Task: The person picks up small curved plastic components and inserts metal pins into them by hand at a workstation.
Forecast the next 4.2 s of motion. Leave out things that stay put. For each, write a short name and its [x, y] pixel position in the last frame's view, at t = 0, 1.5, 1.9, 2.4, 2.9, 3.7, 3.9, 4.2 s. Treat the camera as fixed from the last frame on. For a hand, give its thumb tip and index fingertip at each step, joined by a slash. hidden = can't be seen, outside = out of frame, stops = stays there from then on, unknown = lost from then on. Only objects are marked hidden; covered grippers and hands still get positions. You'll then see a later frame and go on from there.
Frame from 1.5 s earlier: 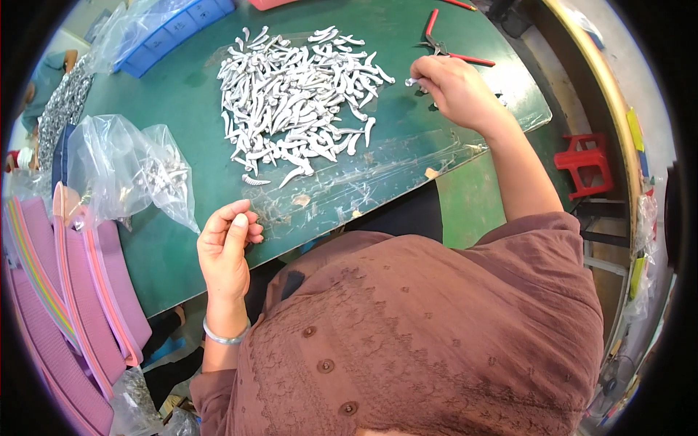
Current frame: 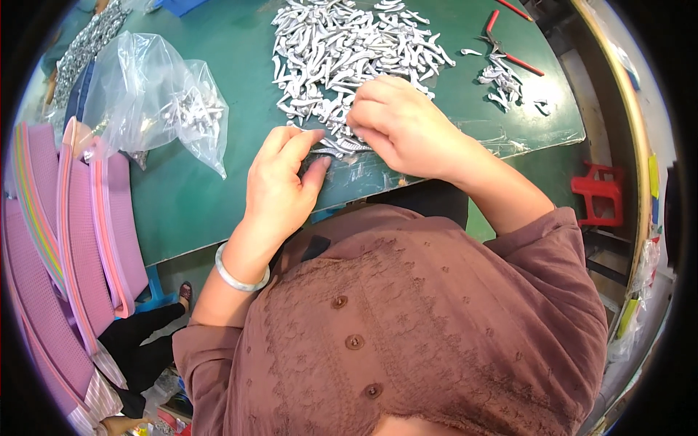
small curved white plastic piece: hidden [315, 146] [316, 143] [317, 143] [320, 144] [314, 154] [320, 155] [304, 155]
left hand: [321, 161]/[320, 136] [300, 152]/[303, 135] [303, 155]/[305, 131] [303, 154]/[306, 133] [308, 155]/[312, 135] [307, 154]/[312, 144] [310, 161]/[321, 145] [294, 163]/[303, 144]
right hand: [365, 131]/[356, 121] [345, 133]/[328, 140] [341, 141]/[328, 139] [342, 140]/[326, 140] unknown

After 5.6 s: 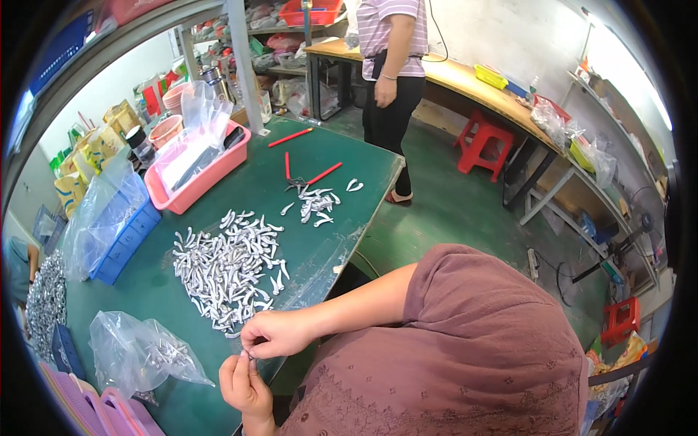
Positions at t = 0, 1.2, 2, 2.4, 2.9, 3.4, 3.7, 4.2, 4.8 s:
small curved white plastic piece: [248, 355] [233, 353] [235, 354] [235, 356] [236, 355] [237, 355] [238, 355] [240, 357] [242, 360]
right hand: [253, 356]/[253, 353] [241, 351]/[238, 352] [240, 350]/[239, 351] [240, 352]/[241, 350] [242, 352]/[242, 351] [243, 351]/[239, 352] [242, 351]/[240, 352] stops

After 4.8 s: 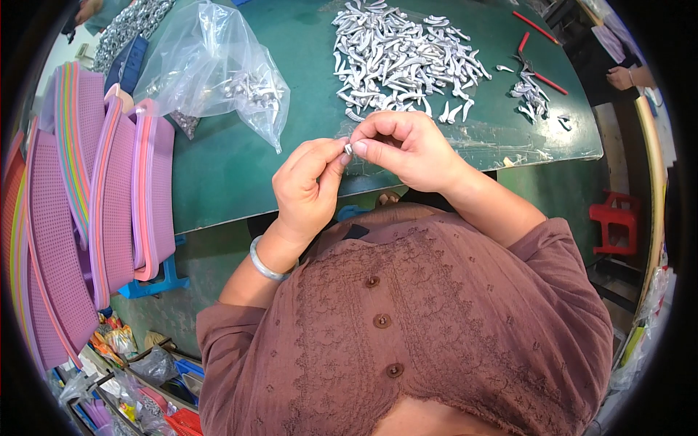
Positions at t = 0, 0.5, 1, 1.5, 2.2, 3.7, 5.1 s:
small curved white plastic piece: [348, 149] [338, 142] [340, 142] [347, 148] [328, 169] [325, 153] [320, 154]
left hand: [343, 154]/[345, 144] [335, 144]/[334, 123] [334, 145]/[337, 130] [349, 156]/[348, 136] [327, 145]/[337, 140] [343, 144]/[346, 132] [344, 154]/[337, 127]
right hand: [359, 145]/[355, 148] [361, 146]/[358, 143] [359, 155]/[358, 143] [364, 150]/[358, 142] [392, 102]/[387, 96] [377, 133]/[371, 133] [376, 147]/[367, 135]

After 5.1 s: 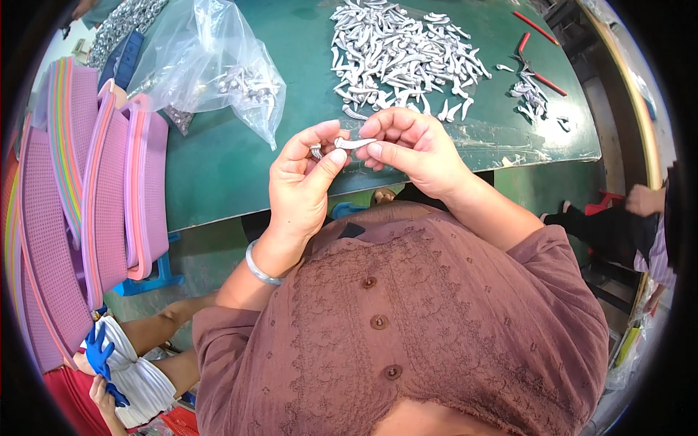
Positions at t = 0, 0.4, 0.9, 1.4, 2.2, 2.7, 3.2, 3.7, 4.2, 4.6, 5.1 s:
small curved white plastic piece: [316, 152] [318, 159] [322, 172] [316, 155] [311, 157] [315, 158] [313, 153] hidden hidden hidden hidden
small curved white plastic piece: [353, 143] [327, 152] [325, 168] [322, 153] hidden hidden hidden hidden hidden hidden hidden
small curved white plastic piece: [353, 113] [353, 113] [341, 115] [347, 135] [351, 137] [349, 141] [354, 138] [351, 138] [352, 143] [359, 143] [428, 121]
left hand: [341, 151]/[334, 124] [312, 143]/[324, 129] [322, 141]/[328, 133] [343, 148]/[342, 129] [335, 148]/[338, 131] [338, 146]/[342, 136] [335, 142]/[339, 135] [330, 139]/[335, 134] [332, 139]/[340, 132] [333, 141]/[338, 130] [147, 50]/[154, 29]
right hand: [374, 145]/[365, 132] [380, 115]/[379, 110] [359, 123]/[360, 115] [364, 140]/[368, 135] [372, 141]/[366, 115] [364, 142]/[362, 140] [371, 138]/[362, 140] [372, 139]/[364, 143] [368, 147]/[362, 150] [370, 146]/[370, 154] [437, 129]/[432, 132]

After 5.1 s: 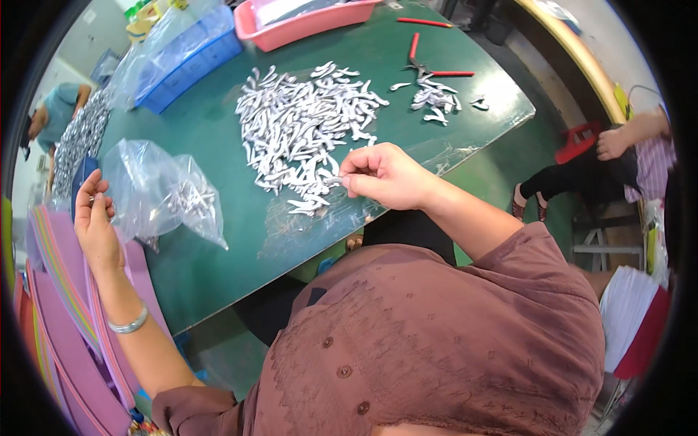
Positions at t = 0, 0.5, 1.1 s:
small curved white plastic piece: [337, 179] [381, 57] [379, 50]
left hand: [102, 193]/[101, 172] [152, 205]/[156, 182] [120, 219]/[120, 203]
right hand: [346, 183]/[344, 186] [390, 60]/[388, 61] [394, 47]/[393, 45]

